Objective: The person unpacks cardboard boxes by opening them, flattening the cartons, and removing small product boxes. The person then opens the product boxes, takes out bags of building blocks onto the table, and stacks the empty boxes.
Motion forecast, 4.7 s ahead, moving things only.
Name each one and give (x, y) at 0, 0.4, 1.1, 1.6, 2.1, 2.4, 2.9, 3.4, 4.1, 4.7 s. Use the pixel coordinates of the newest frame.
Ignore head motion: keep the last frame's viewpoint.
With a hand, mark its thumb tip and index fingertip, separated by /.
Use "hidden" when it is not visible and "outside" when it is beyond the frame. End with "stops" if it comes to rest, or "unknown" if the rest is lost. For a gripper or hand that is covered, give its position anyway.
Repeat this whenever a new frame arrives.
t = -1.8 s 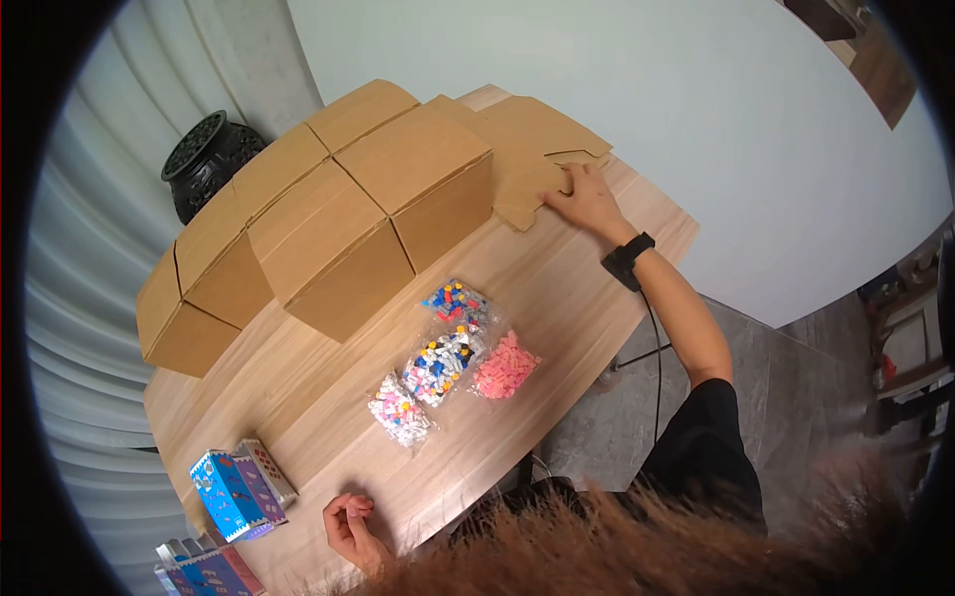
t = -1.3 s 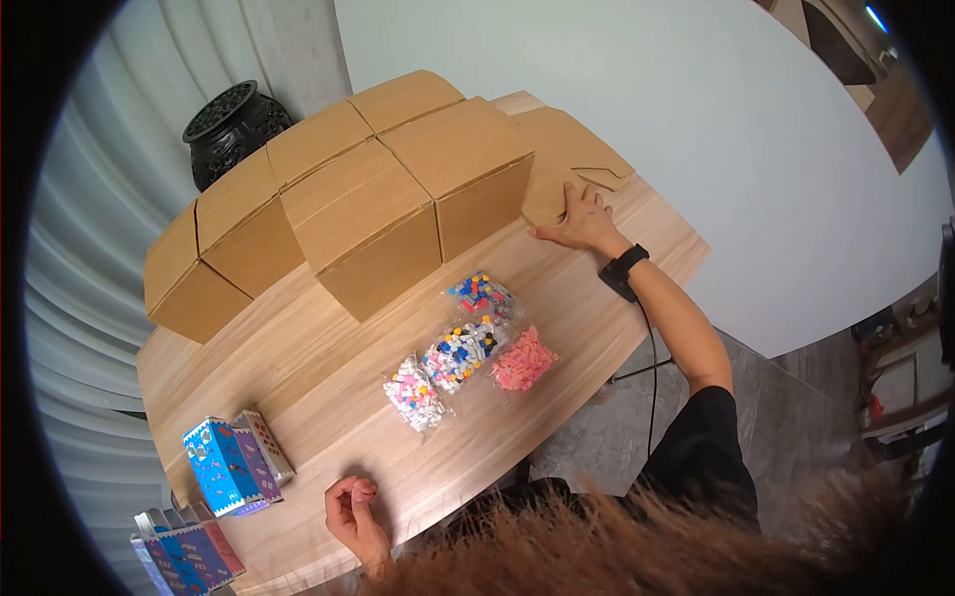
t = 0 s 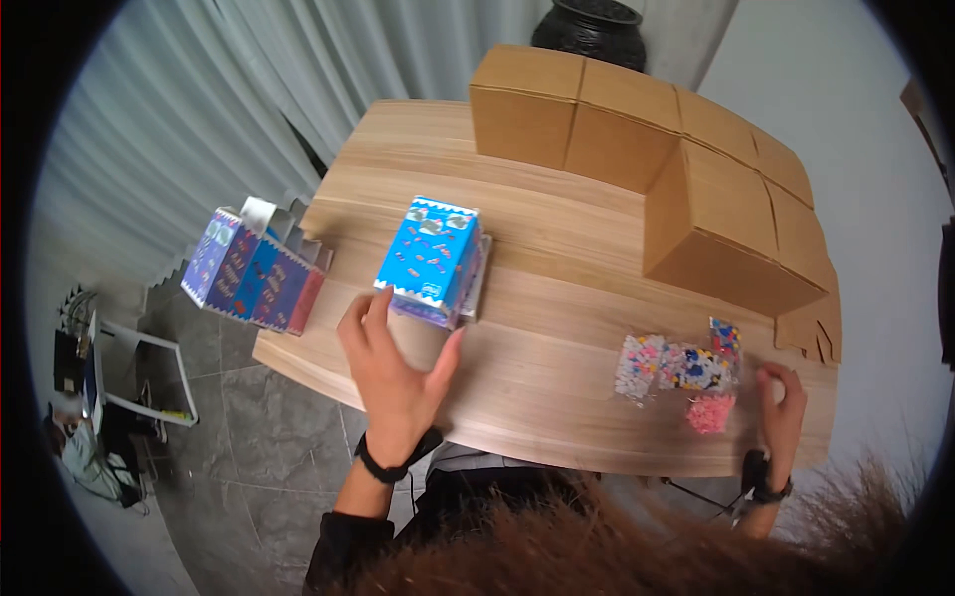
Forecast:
blue product box: (430, 256) (424, 293) (513, 422) (520, 418) (534, 406) (533, 409) (533, 415) (523, 398) (520, 387) (457, 376)
bag of black and pink blocks: hidden hidden hidden hidden hidden hidden hidden (628, 398) (668, 367) (661, 366)
left hand: (448, 335)/(394, 294) (433, 352)/(375, 293) (489, 441)/(484, 388) (492, 440)/(489, 383) (494, 427)/(515, 378) (490, 425)/(509, 374) (495, 426)/(510, 381) (506, 428)/(502, 365) (499, 430)/(488, 356) (449, 436)/(400, 361)
right hand: (757, 381)/(764, 371) (608, 455)/(613, 431) (553, 452)/(564, 403) (554, 446)/(567, 398) (587, 431)/(584, 382) (599, 428)/(593, 392) (568, 432)/(579, 403) (640, 425)/(654, 413) (655, 421)/(669, 400) (543, 448)/(548, 442)

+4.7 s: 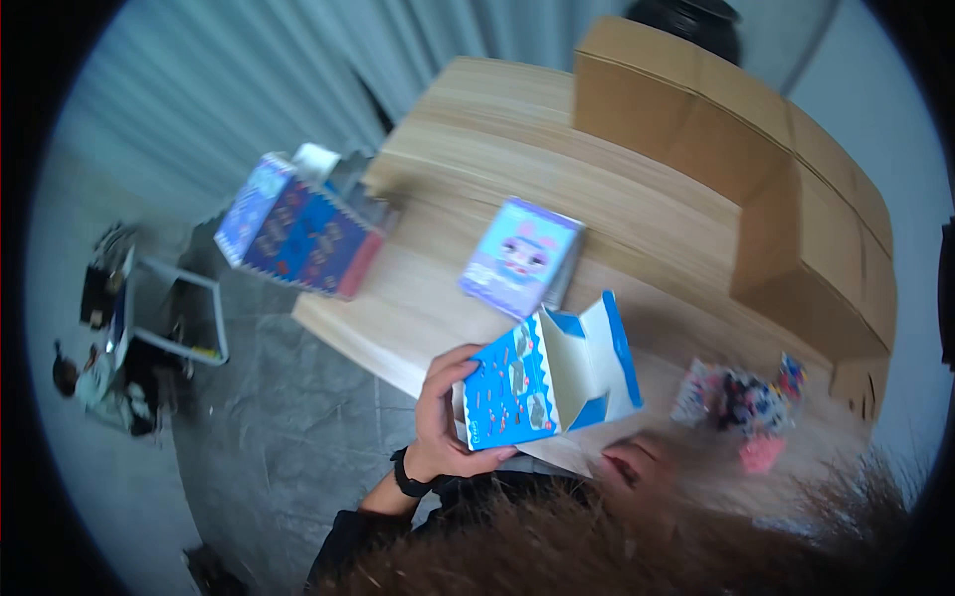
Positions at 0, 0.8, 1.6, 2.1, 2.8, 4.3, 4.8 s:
blue product box: (530, 380) (209, 187) (420, 302) (396, 284) (384, 274) stops
purple bunny product box: (521, 259) (521, 259) (521, 259) (521, 259) (521, 259) (519, 271) (589, 437)
left hand: (511, 448)/(471, 359) (212, 241)/(168, 220) (424, 357)/(396, 311) (409, 342)/(388, 302) (429, 337)/(387, 293) (522, 332)/(463, 258) (549, 462)/(566, 402)
right hand: (600, 466)/(608, 461) (622, 457)/(623, 456) (623, 452)/(625, 451) (623, 451)/(625, 450) (622, 451)/(625, 448) (627, 453)/(628, 450) (633, 475)/(658, 440)

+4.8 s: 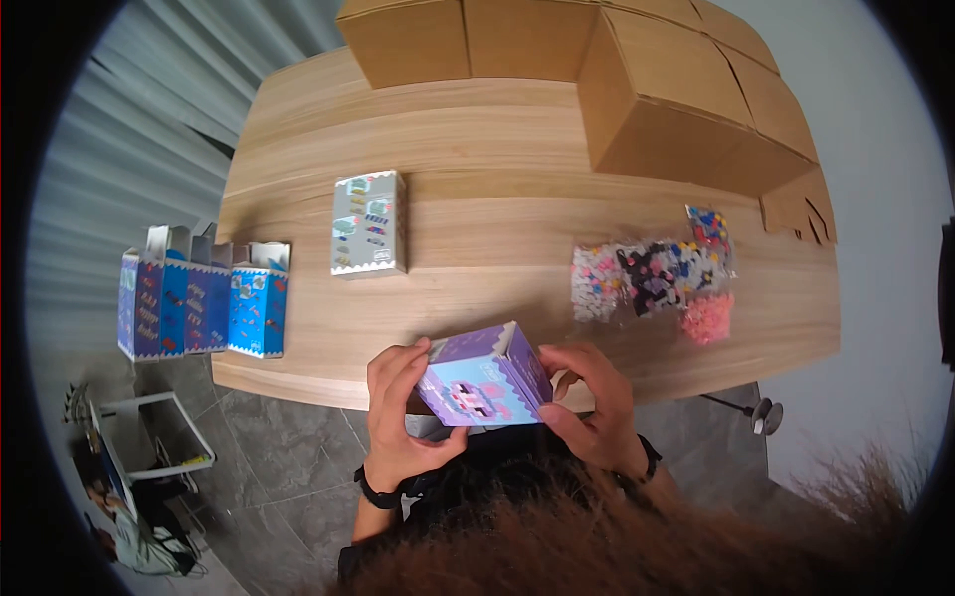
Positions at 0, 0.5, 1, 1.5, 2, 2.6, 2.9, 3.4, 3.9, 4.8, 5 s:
purple bunny product box: (482, 377) (486, 384) (482, 373) (477, 362) (486, 361) (370, 348) (98, 325) (117, 300) stops
bag of blue and purple blocks: hidden hidden (578, 369) (772, 295) (674, 215) (660, 199) stops
left hand: (458, 417)/(425, 352) (463, 420)/(438, 361) (462, 409)/(428, 346) (463, 411)/(426, 333) (466, 407)/(427, 331) (375, 407)/(295, 345) (123, 374)/(81, 362) (122, 351)/(92, 332) (132, 351)/(96, 331) (356, 301)/(285, 268) (399, 256)/(322, 225)
right hand: (538, 401)/(542, 354) (556, 397)/(556, 374) (633, 367)/(638, 355) (788, 323)/(796, 319) (717, 210)/(717, 207) (560, 406)/(561, 400) (570, 375)/(572, 372) (565, 378)/(568, 374) stops

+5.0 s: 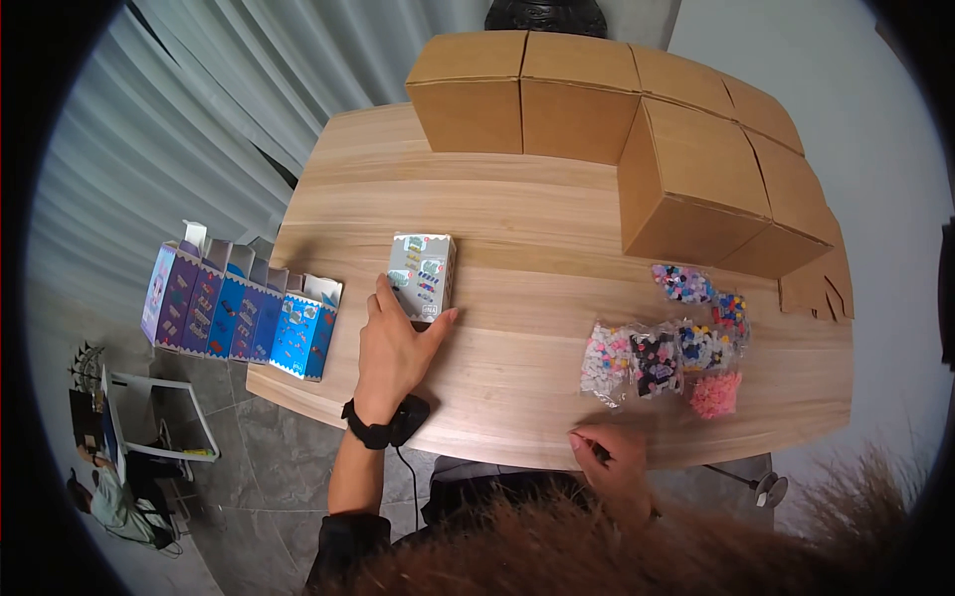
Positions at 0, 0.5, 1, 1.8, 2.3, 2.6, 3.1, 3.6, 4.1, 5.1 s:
grey product box: (421, 277) (501, 408) (507, 436) (518, 431) (486, 418) (446, 385) (331, 347) (140, 282) (145, 284) (147, 286)
large bag of multicoloured blocks: hidden hidden (544, 444) (590, 438) (694, 347) stops
left hand: (445, 314)/(378, 274) (479, 445)/(461, 372) (477, 467)/(468, 405) (483, 461)/(477, 403) (467, 459)/(437, 385) (441, 437)/(391, 372) (332, 416)/(278, 375) (136, 333)/(116, 313) (148, 337)/(119, 309) (158, 341)/(122, 310)
right hand: (574, 439)/(575, 436) (572, 443)/(577, 413) (578, 442)/(586, 407) (610, 443)/(617, 428) (747, 360)/(745, 358) (677, 407)/(682, 400) (542, 442)/(544, 439) stops

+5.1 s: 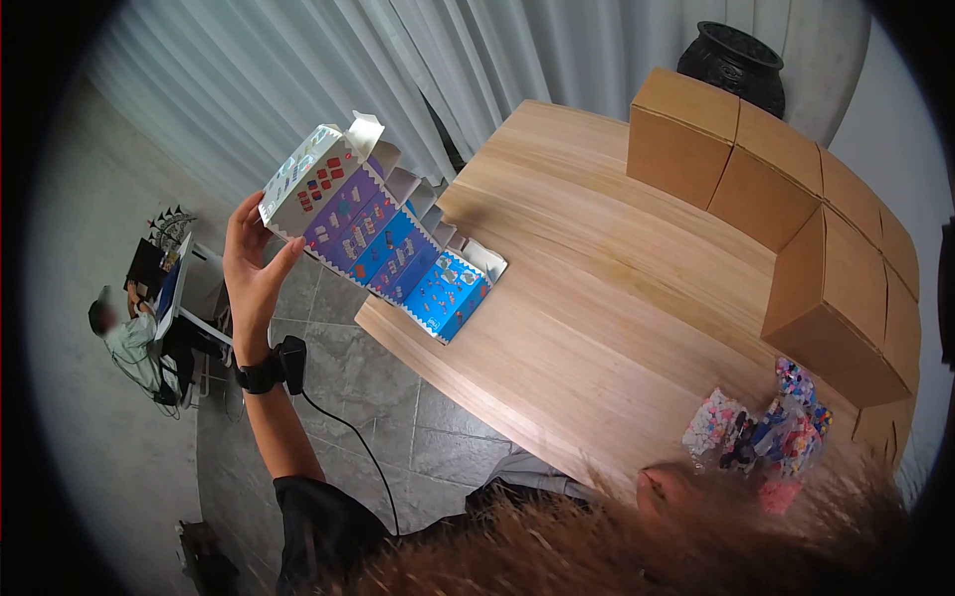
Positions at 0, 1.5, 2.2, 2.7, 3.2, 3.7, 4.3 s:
brown cardboard carton: (825, 294) (828, 291) (711, 259) (603, 356) (606, 386) (606, 385) (615, 378)
left hand: (301, 239)/(266, 191) (834, 341)/(848, 321) (709, 313)/(704, 299) (558, 439)/(530, 413) (523, 454)/(523, 370) (518, 425)/(508, 381) (548, 488)/(562, 447)
right hand: (643, 478)/(647, 478) (655, 487)/(658, 485) (654, 489)/(657, 488) (640, 488)/(645, 482) (640, 514)/(667, 478) (648, 498)/(664, 485) (676, 426)/(731, 339)

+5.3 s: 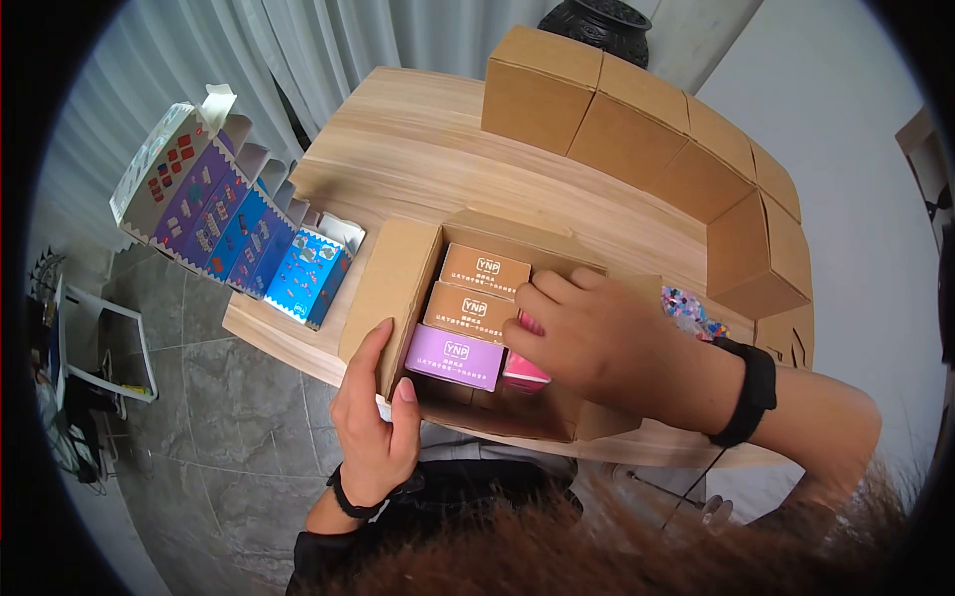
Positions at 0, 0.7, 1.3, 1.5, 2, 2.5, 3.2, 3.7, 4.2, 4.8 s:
brown cardboard carton: (500, 331) (484, 334) (497, 338) (510, 360) (505, 364) (490, 364) (502, 364) (507, 367) (479, 364) (508, 369)
pink product box: (527, 358) (531, 376) (554, 237) (564, 130) (483, 227) stops
pair of purple and brown product boxes: (463, 337) (463, 337) (463, 337) (463, 337) (463, 337) (462, 406) (465, 377) (472, 382) (521, 366) (524, 195)
left hand: (403, 381)/(384, 324) (405, 381)/(385, 324) (405, 394)/(384, 336) (433, 432)/(392, 372) (459, 445)/(402, 374) (463, 447)/(402, 373) (456, 442)/(401, 373) stops
right hand: (545, 349)/(537, 339) (555, 377)/(530, 347) (597, 199)/(587, 158) (580, 93)/(598, 112) (524, 218)/(536, 192) (478, 454)/(457, 349) (484, 425)/(447, 341) (474, 417)/(457, 340) (572, 412)/(505, 242) (541, 187)/(549, 180)

